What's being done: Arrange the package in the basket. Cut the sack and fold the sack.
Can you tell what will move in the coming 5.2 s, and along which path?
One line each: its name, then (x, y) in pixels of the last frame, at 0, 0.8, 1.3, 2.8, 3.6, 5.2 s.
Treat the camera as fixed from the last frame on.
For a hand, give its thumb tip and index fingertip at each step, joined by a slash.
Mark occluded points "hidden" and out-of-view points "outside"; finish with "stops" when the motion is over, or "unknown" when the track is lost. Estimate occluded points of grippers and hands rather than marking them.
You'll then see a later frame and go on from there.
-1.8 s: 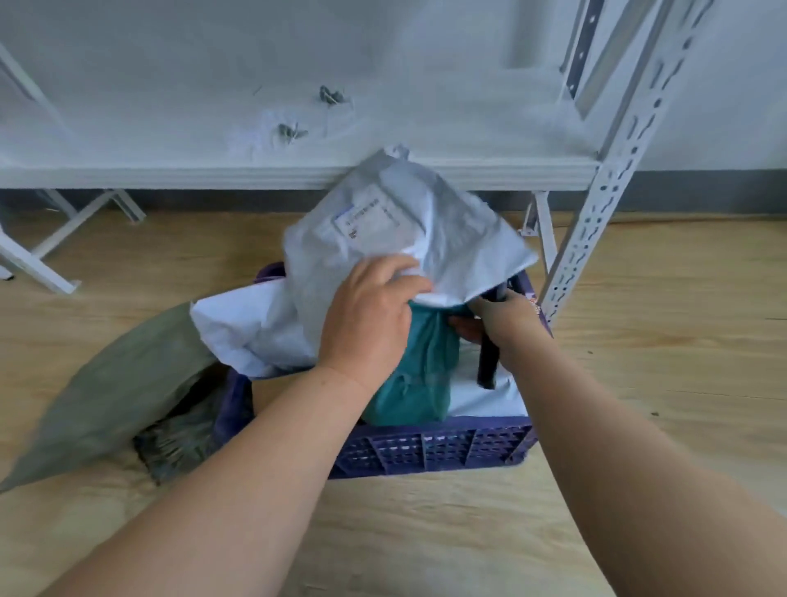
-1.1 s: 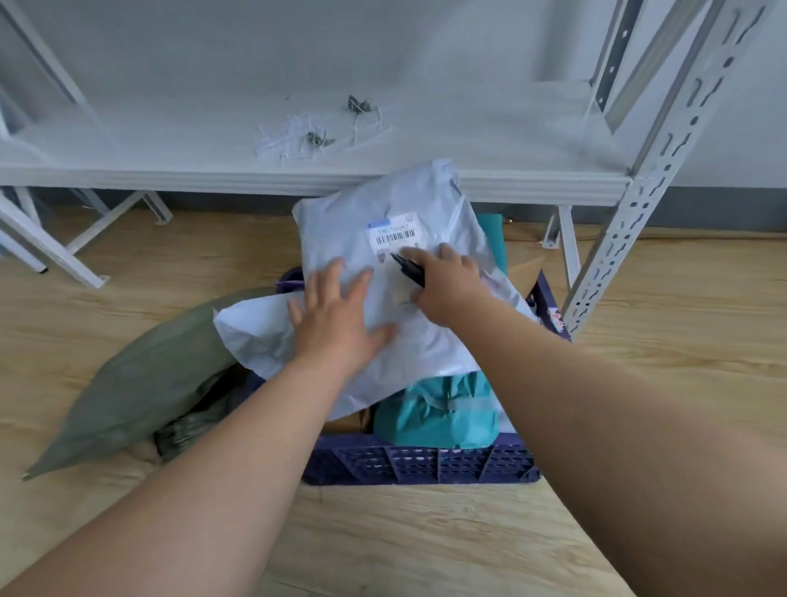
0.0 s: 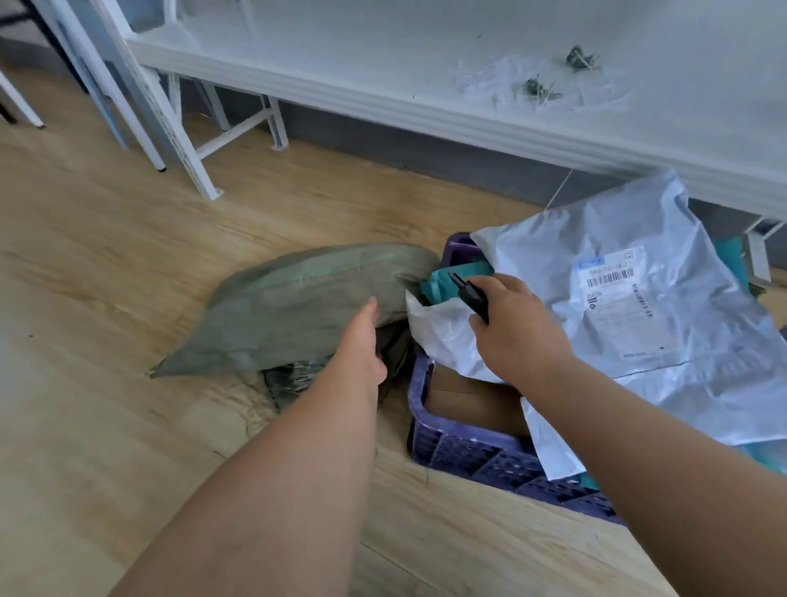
green woven sack: (301, 314) (173, 87) hidden hidden (309, 180) (335, 246)
black utility knife: (477, 302) outside hidden hidden (434, 189) (485, 280)
left hand: (384, 294)/(392, 311) outside unknown
right hand: (480, 312)/(469, 274) outside unknown

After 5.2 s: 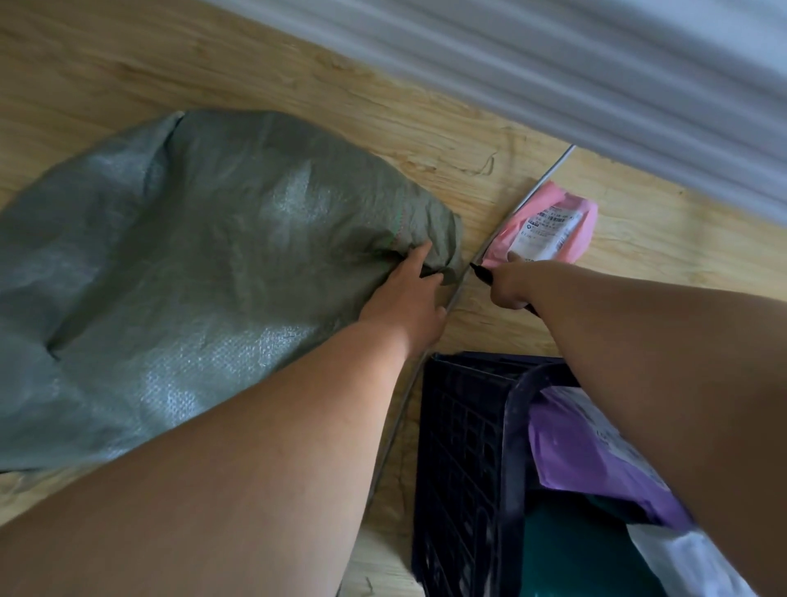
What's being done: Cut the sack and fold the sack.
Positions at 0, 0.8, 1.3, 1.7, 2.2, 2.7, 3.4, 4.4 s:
green woven sack: (209, 283) (207, 282) (114, 340) hidden hidden hidden hidden hidden
small pink package: (544, 230) (529, 232) (467, 229) hidden outside hidden hidden hidden
black utility knife: (498, 283) (473, 246) (449, 256) hidden hidden outside hidden hidden
left hand: (447, 300)/(442, 265) (435, 314)/(430, 278) (410, 396)/(391, 296) unknown
right hand: (517, 291)/(487, 257) (486, 278)/(493, 271) (515, 323)/(473, 221) unknown

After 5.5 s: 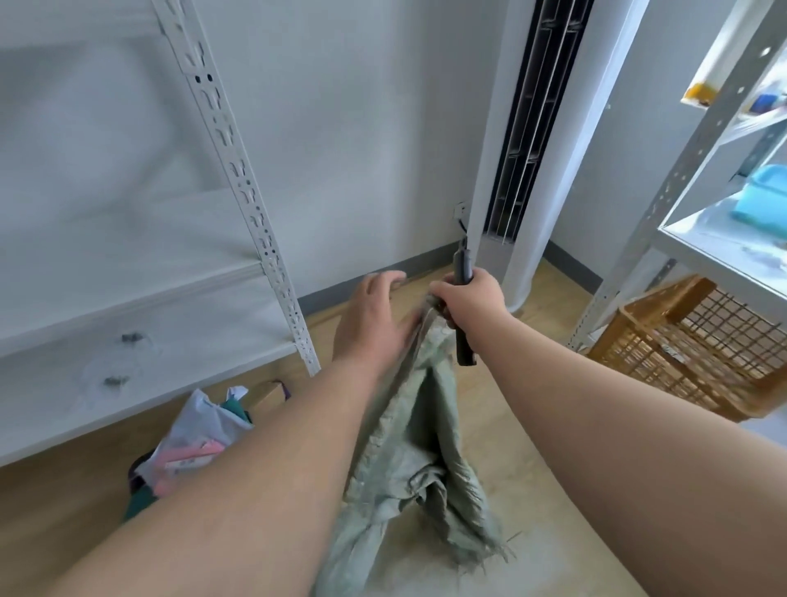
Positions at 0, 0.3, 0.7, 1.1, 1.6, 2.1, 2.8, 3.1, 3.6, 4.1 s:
green woven sack: (406, 449) (406, 426) (437, 372) (428, 382) (470, 341) (491, 349) (470, 343) (454, 338) (463, 344) (461, 346)
black utility knife: (464, 302) (446, 287) (497, 287) (520, 382) (516, 292) (535, 275) (514, 260) (511, 246) (506, 246) (501, 249)
left hand: (421, 306)/(401, 274) (406, 332)/(389, 315) (357, 362)/(348, 373) (390, 314)/(396, 294) (499, 262)/(471, 262) (454, 298)/(444, 291) (417, 313)/(342, 308) (393, 304)/(324, 314) (395, 266)/(385, 283) (439, 261)/(419, 272)
right hand: (434, 287)/(445, 282) (432, 276)/(419, 267) (476, 268)/(481, 268) (490, 394)/(497, 404) (485, 281)/(492, 281) (507, 269)/(521, 256) (477, 259)/(490, 257) (474, 246)/(486, 240) (489, 253)/(489, 245) (495, 258)/(497, 251)

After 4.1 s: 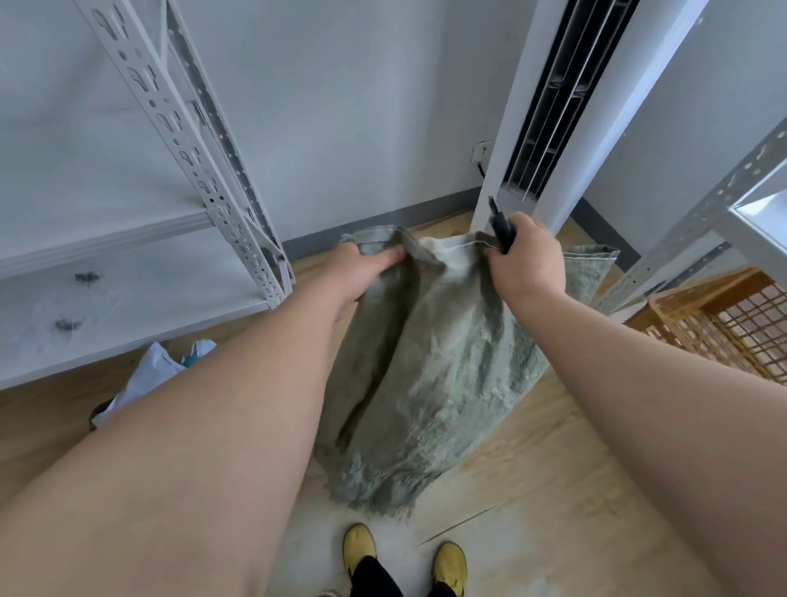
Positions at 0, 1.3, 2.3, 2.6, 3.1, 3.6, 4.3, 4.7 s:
green woven sack: (430, 363) (495, 351) (486, 341) (438, 391) (436, 362) (442, 375) (418, 363) (435, 355)
black utility knife: (505, 234) (539, 255) (573, 333) (561, 408) (542, 386) (553, 335) (554, 342) (564, 333)
left hand: (412, 245)/(388, 253) (472, 350)/(453, 326) (431, 279)/(430, 288) (411, 254)/(417, 260) (380, 252)/(399, 251) (383, 299)/(353, 293) (349, 276)/(349, 280) (365, 295)/(333, 272)
right hand: (494, 245)/(499, 236) (511, 211)/(519, 213) (547, 297)/(575, 282) (544, 355)/(552, 381) (519, 337)/(542, 345) (528, 289)/(536, 297) (520, 312)/(536, 316) (541, 302)/(554, 298)

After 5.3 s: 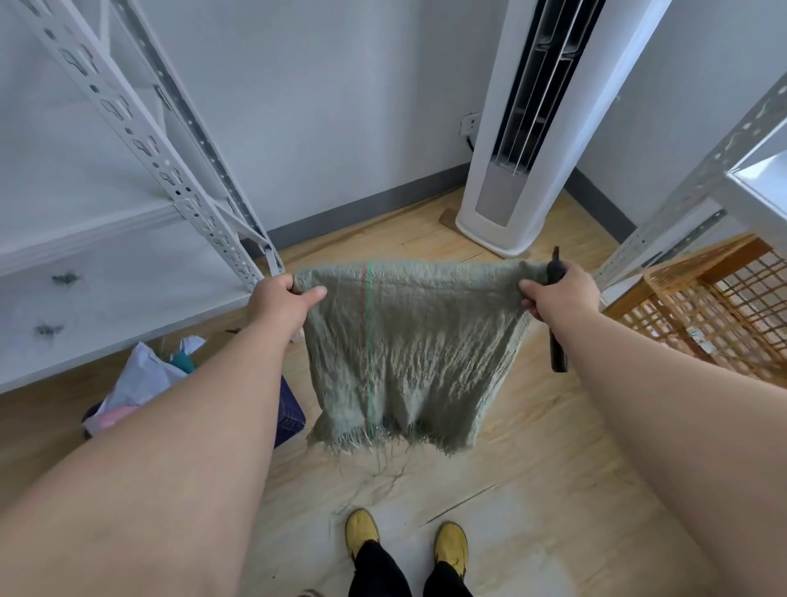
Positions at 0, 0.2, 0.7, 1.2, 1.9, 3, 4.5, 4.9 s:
green woven sack: (406, 351) (404, 333) (355, 271) (399, 212) (386, 201) (319, 226) (315, 159) (308, 166)
black utility knife: (557, 310) (552, 235) (441, 226) (423, 176) (428, 148) (390, 240) (363, 169) (375, 165)
left hand: (322, 286)/(305, 293) (313, 258)/(307, 255) (336, 180)/(306, 167) (386, 261)/(366, 235) (345, 171)/(343, 183) (302, 215)/(318, 223) (246, 139)/(264, 171) (233, 179)/(232, 180)
right hand: (525, 279)/(546, 267) (516, 240)/(547, 227) (402, 211)/(410, 211) (414, 159)/(410, 154) (398, 117)/(409, 135) (359, 221)/(374, 232) (330, 148)/(343, 149) (340, 143)/(349, 150)

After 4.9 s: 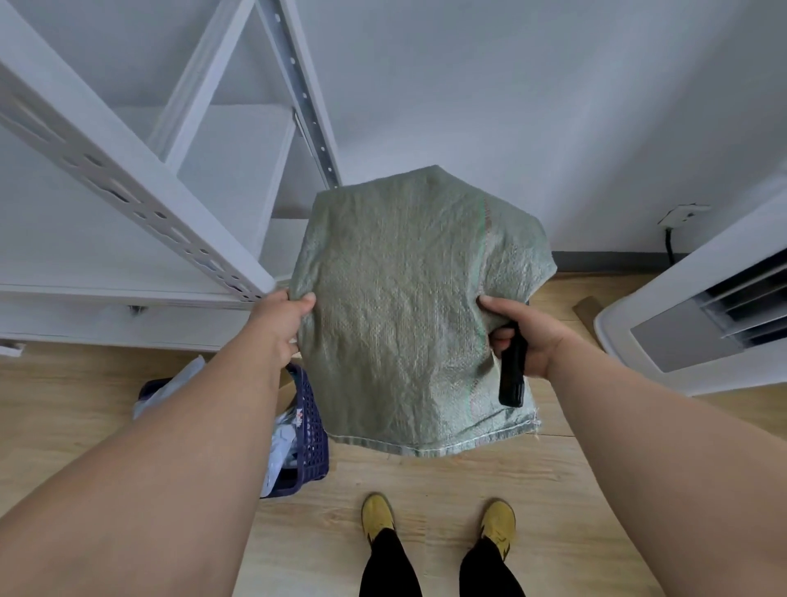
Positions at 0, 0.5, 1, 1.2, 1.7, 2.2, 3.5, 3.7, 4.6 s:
green woven sack: (418, 314) (451, 359) (429, 380) (403, 368) (428, 343) (403, 341) (389, 352) (396, 348) (392, 344)
black utility knife: (514, 359) (535, 365) (522, 349) (485, 386) (460, 379) (450, 359) (429, 398) (432, 392) (443, 418)
left hand: (316, 296)/(316, 291) (373, 366)/(359, 337) (375, 355)/(380, 352) (374, 361)/(375, 337) (442, 411)/(419, 362) (421, 384)/(409, 361) (390, 381)/(383, 369) (411, 400)/(403, 376) (393, 409)/(400, 400)
right hand: (476, 303)/(485, 314) (512, 311)/(516, 330) (482, 300)/(499, 328) (437, 351)/(452, 367) (440, 362)/(446, 356) (432, 347)/(437, 339) (416, 383)/(419, 381) (425, 375)/(428, 375) (422, 402)/(425, 407)

